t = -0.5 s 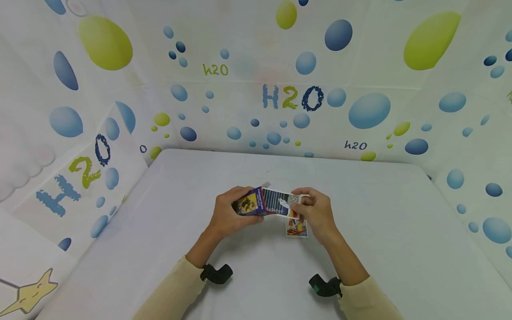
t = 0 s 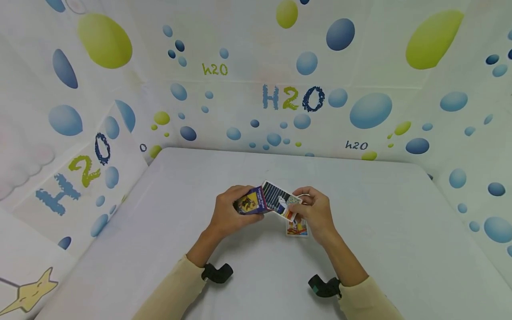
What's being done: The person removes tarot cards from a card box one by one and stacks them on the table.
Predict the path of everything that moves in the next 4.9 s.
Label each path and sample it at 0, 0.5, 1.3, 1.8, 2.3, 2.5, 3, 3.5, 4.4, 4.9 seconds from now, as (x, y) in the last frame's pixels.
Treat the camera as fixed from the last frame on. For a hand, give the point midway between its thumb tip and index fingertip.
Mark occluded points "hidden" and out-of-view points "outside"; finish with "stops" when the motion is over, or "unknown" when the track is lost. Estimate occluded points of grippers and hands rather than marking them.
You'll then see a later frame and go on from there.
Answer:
purple and yellow tarot card box: (250, 203) (252, 205) (255, 210) (255, 212) (250, 208) stops
tarot card with horizontal swords (Nine of Swords): (282, 202) (284, 204) (286, 215) (288, 215) (298, 208) (300, 209) (299, 212) (299, 212) stops
left hand: (254, 202) (256, 205) (259, 212) (258, 214) (252, 210) stops
right hand: (285, 199) (284, 201) (280, 210) (286, 209) (296, 207) (297, 209) (295, 210) (294, 210) (294, 213) (293, 214)

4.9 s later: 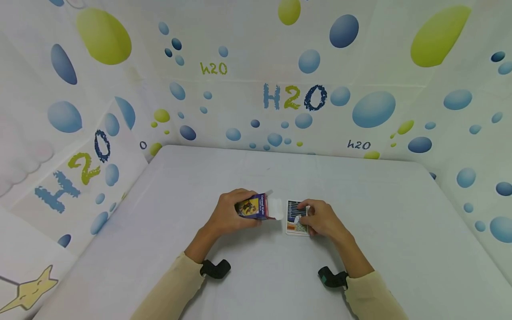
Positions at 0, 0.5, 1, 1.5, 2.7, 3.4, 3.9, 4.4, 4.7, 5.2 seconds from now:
purple and yellow tarot card box: (251, 207) (251, 206) (252, 207) (252, 206) (258, 210) (262, 212) (260, 212) (259, 210) (258, 209) (255, 207)
left hand: (254, 209) (255, 208) (255, 208) (255, 208) (262, 211) (266, 215) (265, 214) (264, 212) (263, 212) (260, 209)
right hand: (292, 215) (292, 214) (292, 214) (292, 213) (277, 206) (276, 211) (275, 210) (276, 204) stops

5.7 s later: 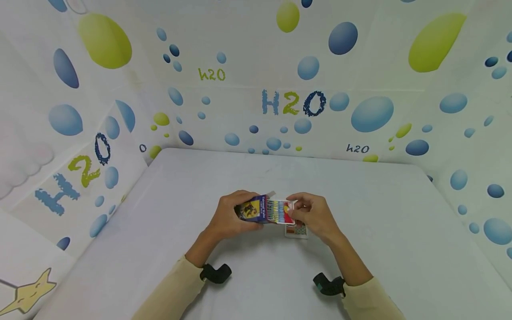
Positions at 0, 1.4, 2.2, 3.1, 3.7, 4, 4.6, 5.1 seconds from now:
black, blue and red tarot card (Ten of Swords): (281, 212) (282, 207) (287, 221) (290, 212) (297, 211) (298, 215) stops
right hand: (281, 206) (288, 204) (285, 215) (288, 210) (293, 211) (293, 213) (292, 216) (292, 218)

